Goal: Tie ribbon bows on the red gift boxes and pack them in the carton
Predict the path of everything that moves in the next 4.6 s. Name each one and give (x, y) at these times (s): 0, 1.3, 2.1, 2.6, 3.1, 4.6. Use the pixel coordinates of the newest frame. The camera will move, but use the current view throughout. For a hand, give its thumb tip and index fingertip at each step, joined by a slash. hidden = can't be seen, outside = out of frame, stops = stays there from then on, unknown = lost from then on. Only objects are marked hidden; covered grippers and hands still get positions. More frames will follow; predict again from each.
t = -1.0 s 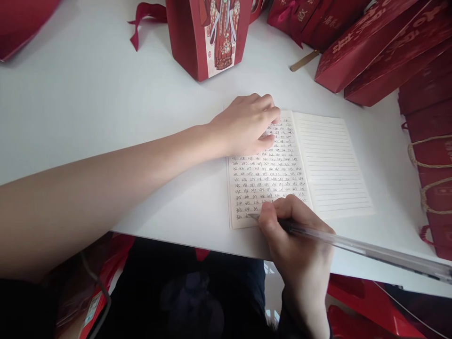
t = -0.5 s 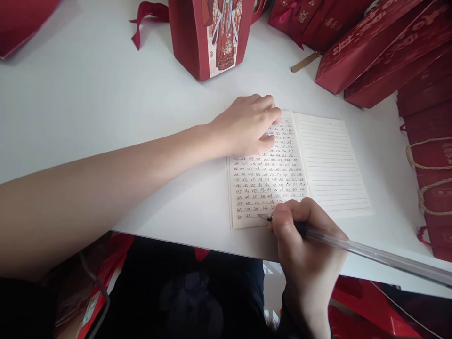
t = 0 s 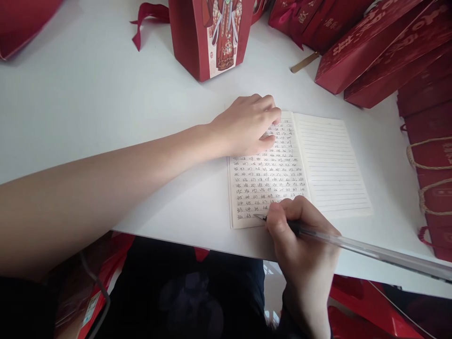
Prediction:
clear pen with black grip: (359, 247) (357, 246) (354, 244) (344, 249) (327, 227) (394, 279)
left hand: (270, 138)/(278, 130) (270, 139)/(279, 130) (270, 139)/(278, 131) (268, 138)/(270, 128) (254, 131)/(262, 124) (264, 136)/(268, 129)
right hand: (273, 205)/(281, 234) (273, 205)/(277, 232) (272, 203)/(279, 232) (278, 208)/(274, 233) (290, 206)/(273, 218) (384, 269)/(334, 264)

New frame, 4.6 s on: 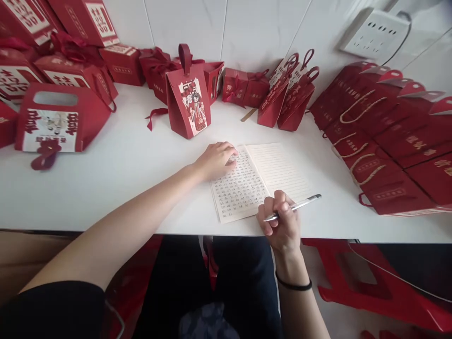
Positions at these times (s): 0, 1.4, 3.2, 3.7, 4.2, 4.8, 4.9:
clear pen with black grip: (292, 208) (303, 214) hidden (296, 175) (324, 182) (316, 191) (305, 191)
left hand: (234, 162)/(237, 157) (237, 164)/(241, 159) (219, 180)/(216, 168) (219, 181)/(219, 173) (213, 173)/(211, 167) (187, 165)/(176, 150) (185, 148)/(165, 134)
right hand: (279, 201)/(279, 217) (264, 193)/(269, 208) unknown

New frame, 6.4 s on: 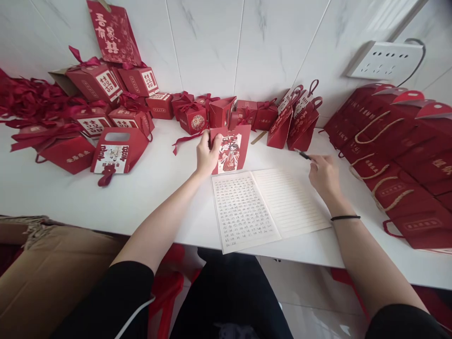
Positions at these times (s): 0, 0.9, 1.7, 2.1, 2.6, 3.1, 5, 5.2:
clear pen with black grip: (308, 157) (305, 171) stops
tapered red gift box with couple illustration: (230, 151) (237, 160) (249, 178) (249, 178) (248, 179) (248, 178) hidden (241, 134)
left hand: (220, 132)/(217, 138) (228, 142)/(226, 144) (249, 155)/(261, 150) (245, 158)/(262, 147) (246, 158)/(261, 152) (246, 161)/(250, 139) (194, 244)/(205, 228) (193, 241)/(203, 226)
right hand: (312, 164)/(304, 158) (250, 136)/(243, 140) (261, 161)/(258, 159) stops

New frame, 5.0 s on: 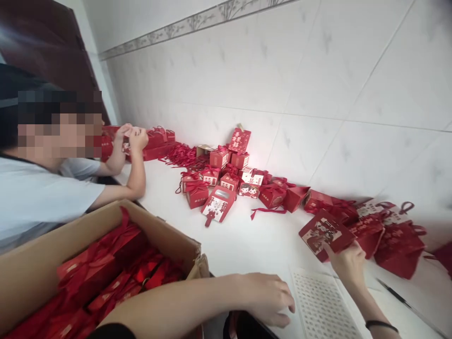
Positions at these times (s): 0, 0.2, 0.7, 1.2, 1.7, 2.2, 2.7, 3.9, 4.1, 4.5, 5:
small square red gift box with ribbon bow: (272, 195) (272, 195) (270, 196) (261, 256) (266, 257) (274, 259) (272, 264) (278, 260) (277, 262) (280, 263) (278, 269)
left hand: (286, 325)/(291, 313) (285, 320)/(288, 308) (266, 280)/(267, 276) (242, 237)/(249, 230) (268, 249)/(261, 254) (275, 244)/(269, 238) (274, 245)/(269, 248) (270, 247)/(279, 247) (281, 258)/(280, 259) stops

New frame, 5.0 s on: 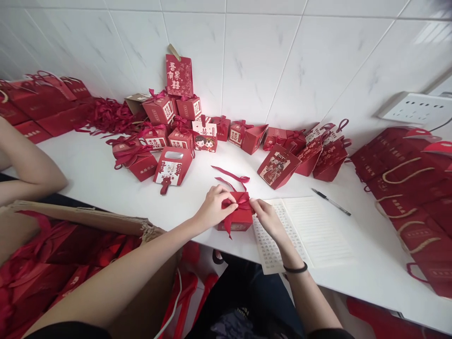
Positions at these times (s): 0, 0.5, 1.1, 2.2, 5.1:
small square red gift box with ribbon bow: (236, 212) (236, 213) (236, 210) (235, 212) outside
left hand: (235, 205)/(235, 206) (235, 204)/(232, 208) (236, 204)/(236, 205) (224, 197)/(221, 206) outside
right hand: (254, 198)/(254, 208) (252, 214)/(258, 229) (226, 227)/(219, 229) (245, 195)/(247, 202) unknown

